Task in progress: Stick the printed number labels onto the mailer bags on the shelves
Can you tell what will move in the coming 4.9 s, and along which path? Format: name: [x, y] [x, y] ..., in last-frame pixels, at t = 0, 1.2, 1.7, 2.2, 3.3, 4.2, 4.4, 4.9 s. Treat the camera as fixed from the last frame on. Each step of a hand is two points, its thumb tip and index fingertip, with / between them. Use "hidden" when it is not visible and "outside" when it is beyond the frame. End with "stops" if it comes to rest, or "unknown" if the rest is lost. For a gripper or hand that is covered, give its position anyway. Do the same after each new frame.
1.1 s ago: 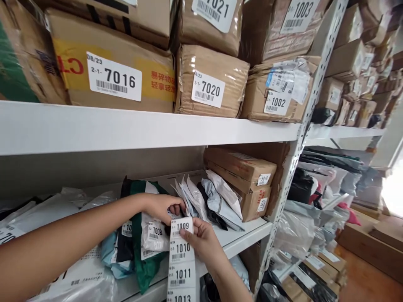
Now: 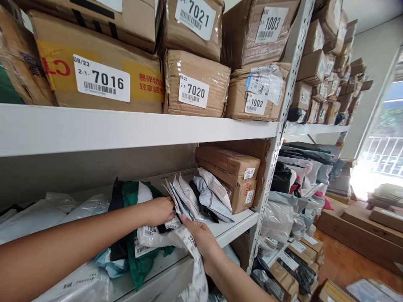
strip of printed number labels: [192, 256] [175, 258] [175, 259] [200, 275] [181, 257] [174, 246] [173, 248] [178, 251]
flat white mailer bag: [173, 195] [173, 195] [173, 195] [175, 204] [168, 205] [167, 194] [166, 194] [163, 197]
left hand: [174, 216]/[174, 212] [176, 211]/[173, 215] [173, 209]/[173, 212] [173, 212]/[171, 201] [171, 228]/[174, 233] [174, 214]/[170, 218] [174, 216]/[168, 219] [172, 217]/[169, 218]
right hand: [181, 214]/[189, 235] [171, 210]/[175, 221] [173, 208]/[176, 220] [194, 258]/[202, 257] [182, 232]/[181, 235] [175, 216]/[173, 229] [175, 216]/[173, 228] [179, 231]/[179, 245]

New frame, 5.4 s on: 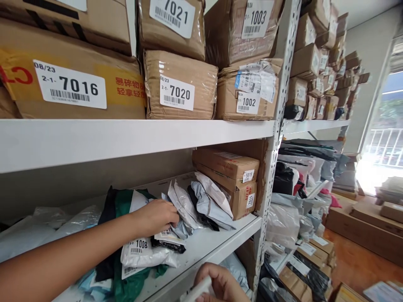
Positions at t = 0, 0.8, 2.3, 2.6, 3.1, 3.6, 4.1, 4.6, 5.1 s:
strip of printed number labels: [196, 291] [189, 259] [193, 261] [200, 263] [205, 267] [210, 273] [178, 252] [181, 245] [184, 241]
small pale blue mailer bag: [177, 220] hidden [162, 210] [164, 209] [165, 209] [186, 230] [177, 233] stops
glossy white mailer bag: [183, 206] [183, 206] [183, 206] [183, 206] [183, 206] [183, 206] [175, 200] [178, 209] [180, 208]
right hand: [198, 299]/[195, 284] [182, 226]/[178, 226] [188, 236]/[200, 245] [201, 255]/[209, 266] unknown

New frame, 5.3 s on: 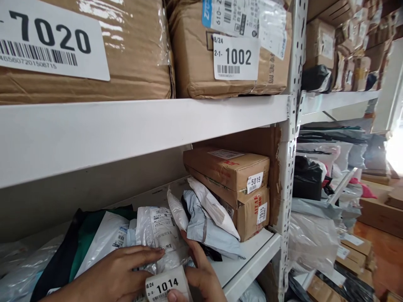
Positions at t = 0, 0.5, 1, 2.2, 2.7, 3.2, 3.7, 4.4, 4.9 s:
strip of printed number labels: [167, 287] [173, 299] outside outside [173, 301] [186, 300] outside [212, 294] outside
glossy white mailer bag: [160, 237] [153, 226] [149, 226] [147, 222] stops
small white mailer bag: [177, 211] [174, 213] [174, 213] [165, 219] [162, 223] [166, 219] [162, 210] stops
black mailer bag: [209, 250] [209, 250] [209, 250] [209, 250] [209, 250] [209, 250] [194, 245] [194, 230] [194, 240]
left hand: [147, 290]/[163, 278] [164, 231]/[171, 238] [173, 244]/[164, 245] [164, 236]/[182, 232] [173, 234]/[172, 231] [179, 229]/[179, 229] [182, 230]/[189, 222] [191, 244]/[202, 233] [200, 227]/[201, 228]
right hand: [169, 292]/[166, 290] [170, 266]/[164, 261] [164, 248]/[181, 267] [181, 264]/[178, 265] [170, 248]/[169, 257] [180, 245]/[189, 262] outside [205, 234]/[201, 241] [197, 232]/[209, 252]

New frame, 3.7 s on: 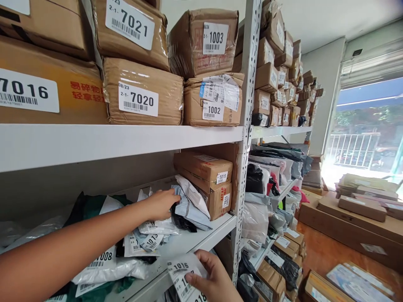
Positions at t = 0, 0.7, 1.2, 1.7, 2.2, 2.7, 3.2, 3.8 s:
strip of printed number labels: [187, 279] [188, 251] [189, 263] [200, 270] [212, 256] [192, 244] [187, 245] [200, 262]
black mailer bag: [179, 218] [179, 211] [178, 219] [183, 222] [183, 226] hidden hidden hidden
gray-blue mailer bag: [191, 211] [191, 211] [191, 211] [191, 211] [193, 213] [186, 209] [184, 207] [197, 219]
puffy white mailer bag: [193, 194] [193, 194] [193, 194] [193, 194] [193, 194] [193, 194] [193, 194] [198, 201]
left hand: [169, 212]/[175, 207] [176, 222]/[184, 215] [183, 211]/[183, 213] [183, 212]/[184, 214] [179, 212]/[190, 203] [184, 207]/[193, 207] [189, 207]/[189, 208] [187, 208]/[193, 193]
right hand: [186, 279]/[190, 268] [187, 213]/[183, 220] [180, 214]/[188, 227] [196, 238]/[201, 255] [216, 244]/[211, 241] [194, 215]/[187, 220] [189, 214]/[191, 226] [205, 252]/[203, 252]

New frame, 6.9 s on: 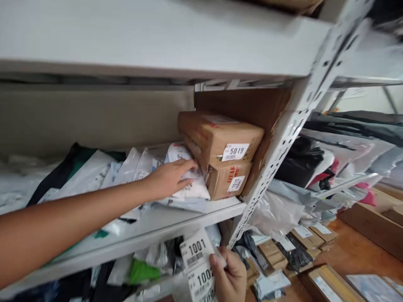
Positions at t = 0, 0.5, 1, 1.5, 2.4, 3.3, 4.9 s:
strip of printed number labels: [200, 267] outside outside outside outside outside outside
dark gray plastic mailer bag: hidden [165, 253] [165, 253] [109, 271] [118, 283] [104, 291] [105, 292]
left hand: [192, 178]/[194, 173] [174, 296]/[174, 262] [145, 296]/[151, 290] [126, 275]/[123, 269] [123, 254]/[126, 239] [118, 256]/[124, 245] [115, 262]/[122, 253]
right hand: [210, 250]/[212, 267] [193, 298]/outside outside outside outside [140, 273]/[140, 269] [143, 277]/[143, 270]

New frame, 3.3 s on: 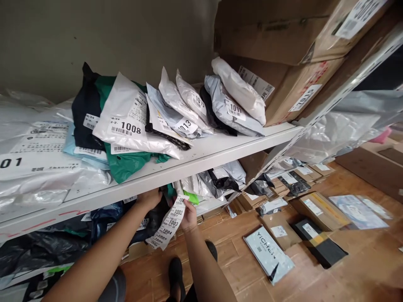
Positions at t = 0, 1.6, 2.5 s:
strip of printed number labels: [170, 222] [184, 218] [163, 231]
dark gray plastic mailer bag: [159, 211] [161, 211] [154, 202]
left hand: [158, 192]/[160, 185] [158, 196]/[161, 191] [161, 213]/[160, 212]
right hand: [183, 200]/[182, 198] [187, 201]/[184, 199] [166, 216]/[168, 225]

